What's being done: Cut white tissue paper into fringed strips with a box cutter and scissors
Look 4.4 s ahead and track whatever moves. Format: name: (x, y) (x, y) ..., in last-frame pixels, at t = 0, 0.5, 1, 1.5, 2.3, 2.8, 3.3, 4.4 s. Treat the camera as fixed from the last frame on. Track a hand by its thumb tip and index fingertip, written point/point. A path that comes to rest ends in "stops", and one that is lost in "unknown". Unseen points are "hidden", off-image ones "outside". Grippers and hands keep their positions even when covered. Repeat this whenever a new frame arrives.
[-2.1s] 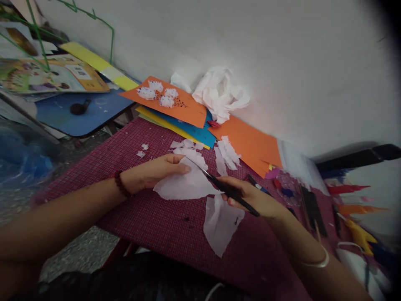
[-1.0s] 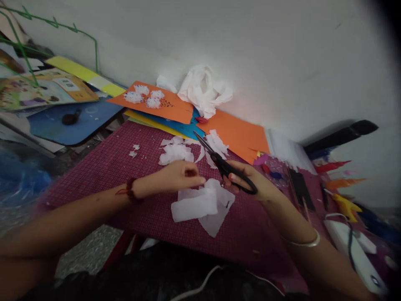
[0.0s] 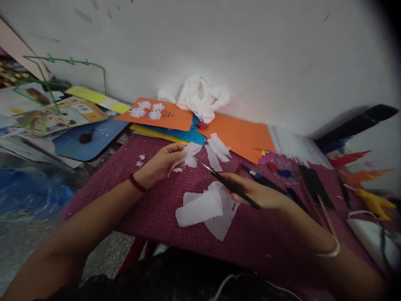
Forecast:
black scissors: (222, 179) (206, 168) (203, 165) (206, 162) (199, 163) (202, 161) hidden (207, 174)
white tissue strip: (189, 152) (182, 145) (181, 148) (178, 149) (178, 146) (176, 149) (172, 149) (172, 150)
left hand: (189, 155)/(185, 153) (185, 154)/(182, 143) (185, 156)/(183, 140) (180, 155)/(175, 157) (181, 151)/(177, 154) (179, 157)/(178, 158) (176, 149)/(171, 149) (175, 148)/(172, 146)
right hand: (228, 198)/(212, 176) (210, 182)/(200, 169) (209, 177)/(203, 175) (211, 172)/(205, 169) (206, 177)/(200, 173) (208, 173)/(205, 171) unknown

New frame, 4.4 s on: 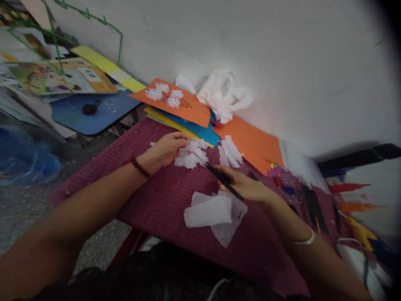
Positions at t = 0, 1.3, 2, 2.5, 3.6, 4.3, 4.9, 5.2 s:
black scissors: (221, 177) (292, 197) (298, 203) (297, 200) (302, 195) (297, 194) (294, 195) (267, 211)
white tissue sheet: (207, 212) (207, 212) (211, 203) (216, 169) (237, 228) (230, 227) stops
ragged white tissue sheet: (231, 223) (231, 223) (231, 223) (231, 223) hidden (221, 187) (212, 175) (217, 174)
left hand: (192, 144)/(190, 141) (188, 144)/(192, 131) (202, 216)/(199, 215) (221, 163)/(218, 153) (263, 220)/(258, 221) (243, 189)/(240, 182) (248, 160)/(248, 148) (258, 159)/(267, 152)
right hand: (215, 188)/(207, 170) (303, 223)/(269, 202) (284, 210)/(271, 197) (280, 200)/(272, 193) (286, 202)/(273, 192) (285, 203)/(273, 197) (280, 201)/(270, 193) (266, 222)/(257, 207)

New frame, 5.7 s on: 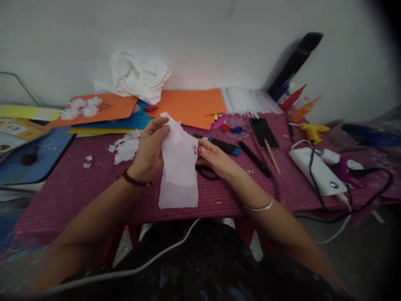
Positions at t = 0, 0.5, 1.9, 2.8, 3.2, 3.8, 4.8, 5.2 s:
black scissors: (203, 169) (203, 169) (203, 169) (192, 163) (197, 161) (174, 153) (174, 157) (164, 157)
ragged white tissue sheet: (179, 155) (202, 158) (185, 158) (138, 152) (119, 147) (126, 158) (131, 159) (133, 164)
left hand: (171, 130)/(165, 122) (178, 132)/(191, 153) (178, 154)/(180, 154) (130, 147)/(131, 143) (116, 144)/(115, 138) (124, 154)/(126, 149) (129, 155)/(132, 152) (133, 158)/(138, 151)
right hand: (194, 149)/(189, 145) (210, 145)/(218, 145) (197, 157)/(197, 148) (210, 169)/(201, 161) (211, 168)/(204, 157) (179, 170)/(171, 153) (178, 172)/(171, 156) (167, 173)/(163, 157)

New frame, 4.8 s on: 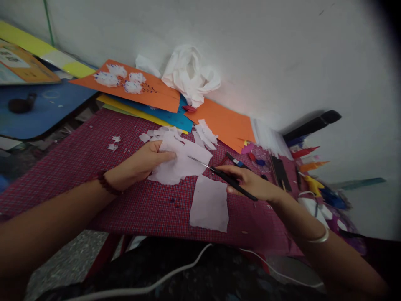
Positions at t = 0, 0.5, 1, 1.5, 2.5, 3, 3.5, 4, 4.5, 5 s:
black scissors: (219, 173) (212, 171) (211, 171) (204, 171) (210, 153) (220, 144) (215, 149) (203, 156) (197, 148) (197, 145)
ragged white tissue sheet: (177, 161) (178, 168) (176, 171) (179, 176) (185, 187) (201, 198) stops
white tissue strip with a slit: hidden hidden hidden hidden (200, 148) (200, 139) (177, 128) (176, 131) (175, 130) (170, 131)
right hand: (223, 192)/(211, 170) (214, 189)/(202, 167) (212, 190)/(202, 169) (207, 191)/(197, 168) (213, 169)/(206, 160) (230, 164)/(221, 166) (231, 169)/(208, 158) (217, 171)/(197, 159) (209, 159)/(194, 157) (203, 154)/(198, 156)

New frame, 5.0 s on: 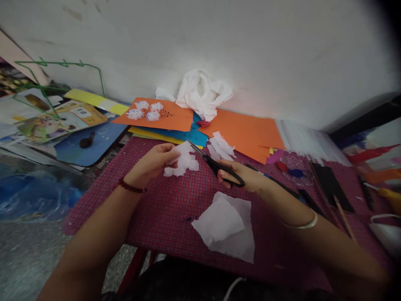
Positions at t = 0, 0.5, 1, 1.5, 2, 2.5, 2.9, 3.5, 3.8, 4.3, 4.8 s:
black scissors: (210, 161) (209, 168) (204, 164) (206, 164) (201, 164) (203, 165) (206, 166) (264, 173) (258, 178) (252, 177) (258, 172)
ragged white tissue sheet: (218, 219) (218, 219) (218, 219) (218, 219) (218, 219) (218, 219) (218, 219) (218, 219) (222, 218) (201, 167) (230, 210)
white tissue strip with a slit: (183, 150) (184, 149) (185, 149) (173, 140) (184, 149) (179, 149) (177, 146) hidden hidden hidden hidden
left hand: (182, 155)/(177, 156) (184, 152)/(182, 153) (186, 155)/(183, 156) (177, 146)/(171, 147) (185, 155)/(179, 155) (181, 155)/(181, 145) (178, 150)/(177, 148) (216, 192)/(203, 202) (217, 218)/(201, 216) (197, 164)/(191, 161) (228, 246)/(240, 237)
right hand: (215, 172)/(213, 173) (213, 183)/(203, 172) (210, 176)/(213, 178) (211, 180)/(206, 175) (206, 177)/(205, 176) (214, 178)/(212, 181) (229, 182)/(213, 186) (275, 206)/(250, 183) (271, 211)/(246, 189) (261, 201)/(241, 186) (266, 196)/(247, 182)

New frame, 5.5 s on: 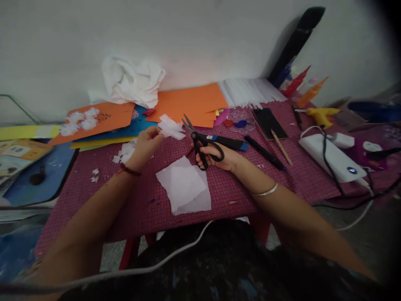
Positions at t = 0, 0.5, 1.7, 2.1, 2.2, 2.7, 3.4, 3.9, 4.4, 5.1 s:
black scissors: (195, 137) (181, 154) (156, 164) (155, 163) (158, 162) (162, 161) (155, 160) (149, 159) (150, 152) (149, 157)
white tissue strip: (164, 132) (131, 157) (139, 166) (135, 172) (136, 171) (127, 168) (130, 161) (132, 161) (126, 155) (126, 155)
left hand: (165, 137)/(163, 137) (130, 152)/(126, 146) (115, 146)/(135, 151) (135, 168)/(136, 165) (135, 167)/(135, 165) (124, 160)/(126, 147) (128, 162)/(121, 139) (131, 159)/(124, 142) (127, 158)/(124, 163) (125, 158)/(123, 161)
right hand: (198, 150)/(193, 147) (187, 169)/(179, 159) (163, 171)/(168, 171) (162, 168)/(167, 169) (163, 169)/(169, 169) (168, 173)/(165, 166) (157, 174)/(156, 163) (150, 170)/(154, 164) (150, 163)/(155, 157) (150, 169)/(154, 160)

